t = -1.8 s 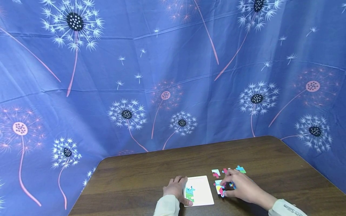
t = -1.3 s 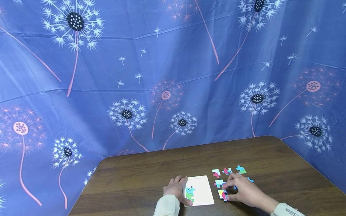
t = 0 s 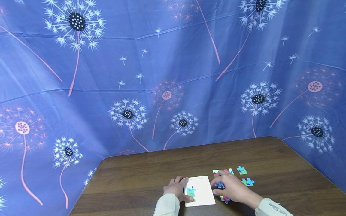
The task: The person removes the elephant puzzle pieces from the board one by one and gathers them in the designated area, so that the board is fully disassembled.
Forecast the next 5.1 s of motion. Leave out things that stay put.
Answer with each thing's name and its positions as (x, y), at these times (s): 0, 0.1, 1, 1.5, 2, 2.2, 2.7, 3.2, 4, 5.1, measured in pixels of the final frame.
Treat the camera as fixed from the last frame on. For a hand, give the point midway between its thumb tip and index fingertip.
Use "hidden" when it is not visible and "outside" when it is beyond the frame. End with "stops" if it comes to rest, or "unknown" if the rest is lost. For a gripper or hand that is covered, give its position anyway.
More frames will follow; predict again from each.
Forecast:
light blue puzzle piece: (191, 191) (191, 191) (191, 191) (190, 191) (190, 191) (191, 185) (197, 188) (198, 188) (202, 188) (214, 187)
right hand: (216, 193) (213, 192) (197, 191) (195, 194) (196, 190) (197, 186) (202, 189) (203, 192) (206, 192) (219, 191)

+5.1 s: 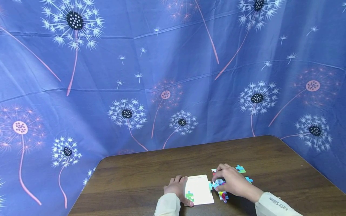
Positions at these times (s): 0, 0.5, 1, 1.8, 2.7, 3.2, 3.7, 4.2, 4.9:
light blue puzzle piece: (213, 185) (223, 187) (229, 188) (236, 194) stops
right hand: (217, 190) (227, 191) (235, 193) (242, 198) (233, 194) (223, 193) (213, 194) (203, 195) (195, 199)

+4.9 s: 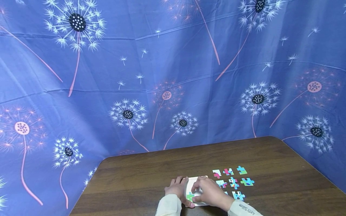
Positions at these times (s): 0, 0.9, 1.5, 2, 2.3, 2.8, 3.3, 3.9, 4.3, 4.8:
green puzzle piece: (190, 197) (195, 196) (196, 195) (199, 192) (202, 191) (208, 189) (215, 187) (225, 188) (234, 189) (242, 192)
right hand: (196, 200) (200, 200) (201, 199) (204, 197) (207, 195) (214, 194) (221, 192) (232, 192) (240, 194) (250, 196)

